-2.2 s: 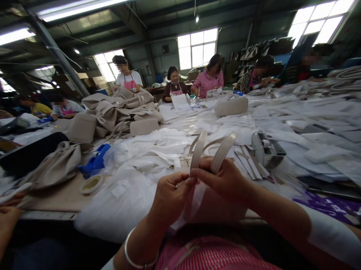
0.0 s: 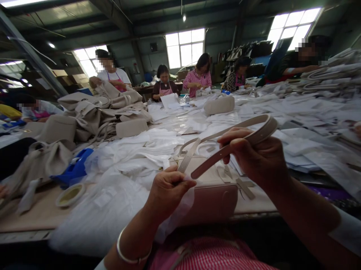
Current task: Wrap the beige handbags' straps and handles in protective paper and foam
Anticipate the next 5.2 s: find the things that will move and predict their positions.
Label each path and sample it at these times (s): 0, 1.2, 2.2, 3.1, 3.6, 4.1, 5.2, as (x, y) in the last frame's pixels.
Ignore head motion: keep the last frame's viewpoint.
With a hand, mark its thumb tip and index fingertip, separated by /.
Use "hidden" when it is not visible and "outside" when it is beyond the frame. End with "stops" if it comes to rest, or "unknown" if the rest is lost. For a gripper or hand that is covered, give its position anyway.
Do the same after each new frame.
beige handbag: (208, 191) (202, 204) (202, 207) (198, 206) (201, 202) (202, 199) (197, 205)
white foam strap sleeve: (178, 208) (178, 209) (176, 215) (171, 211) (181, 191) (182, 182) (174, 196)
left hand: (197, 180)/(192, 190) (191, 176)/(194, 185) (187, 177)/(188, 172) (180, 179)/(185, 176) (179, 175)/(179, 171) (182, 165)/(181, 164) (177, 170)/(179, 178)
right hand: (232, 139)/(220, 141) (192, 165)/(191, 173) (188, 162)/(177, 161) (176, 161)/(172, 166) (179, 162)/(180, 166) (180, 154)/(181, 157) (173, 165)/(171, 160)

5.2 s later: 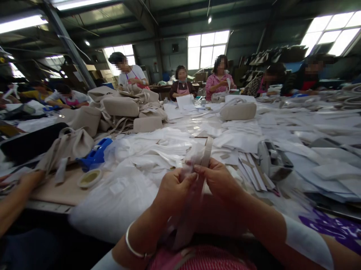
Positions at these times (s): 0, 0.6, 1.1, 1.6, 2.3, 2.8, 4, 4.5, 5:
beige handbag: (214, 212) (225, 207) (224, 208) (212, 199) (223, 208) (225, 208) (227, 170) (222, 169) (223, 207)
white foam strap sleeve: (191, 199) (195, 197) (194, 197) (195, 180) (193, 195) (195, 194) (199, 170) (209, 154) (207, 165)
left hand: (196, 173)/(196, 181) (200, 172)/(202, 176) (200, 164)/(201, 172) (201, 159)/(204, 169) (205, 163)/(207, 171) (207, 164)/(209, 170) (205, 152)/(202, 161) (206, 155)/(208, 163) unknown
right hand: (193, 167)/(190, 162) (199, 146)/(200, 145) (201, 151)/(199, 151) (201, 147)/(193, 153) (206, 151)/(206, 157) (205, 152)/(208, 162) (201, 164)/(194, 163) (201, 169)/(195, 169) (201, 161)/(197, 162)

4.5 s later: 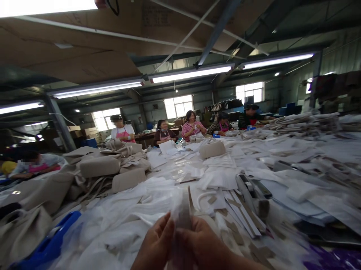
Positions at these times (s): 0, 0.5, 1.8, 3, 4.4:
beige handbag: (195, 229) outside outside outside outside
white foam strap sleeve: (180, 214) (179, 229) (182, 229) (184, 205) (181, 211)
right hand: (173, 236)/(171, 236) (171, 226)/(171, 226) (175, 203)/(177, 202) (176, 201)/(175, 201) (175, 199)/(175, 200)

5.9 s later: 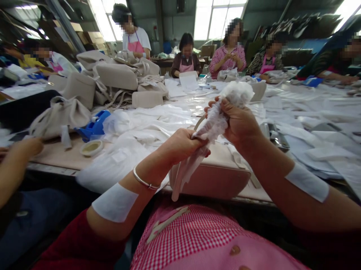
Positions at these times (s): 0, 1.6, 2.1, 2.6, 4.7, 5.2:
white foam strap sleeve: (217, 120) (222, 123) (224, 125) (219, 131) outside (150, 19)
left hand: (210, 139)/(208, 148) (210, 138)/(204, 148) (205, 148)/(200, 158) (208, 155)/(208, 157) unknown
right hand: (222, 96)/(221, 98) (221, 104)/(222, 104) (225, 104)/(227, 105) (224, 110)/(225, 109) (199, 97)/(198, 98) (195, 130)/(195, 127)

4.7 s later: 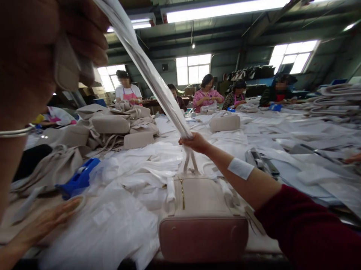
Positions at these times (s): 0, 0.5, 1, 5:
beige handbag: (202, 218) (204, 225) (198, 215) (248, 114)
white foam strap sleeve: (149, 75) (136, 91) (175, 181) (242, 109)
right hand: (182, 143)/(182, 143) (186, 170)/(185, 167) (228, 182)/(228, 183) unknown

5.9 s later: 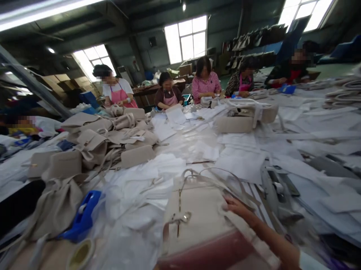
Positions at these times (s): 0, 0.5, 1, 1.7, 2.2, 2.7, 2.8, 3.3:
beige handbag: (200, 225) (206, 242) outside outside outside outside outside outside
right hand: (230, 218)/(219, 204) (222, 227)/(217, 222) (240, 265)/(235, 256) outside outside outside outside (231, 180)/(226, 174)

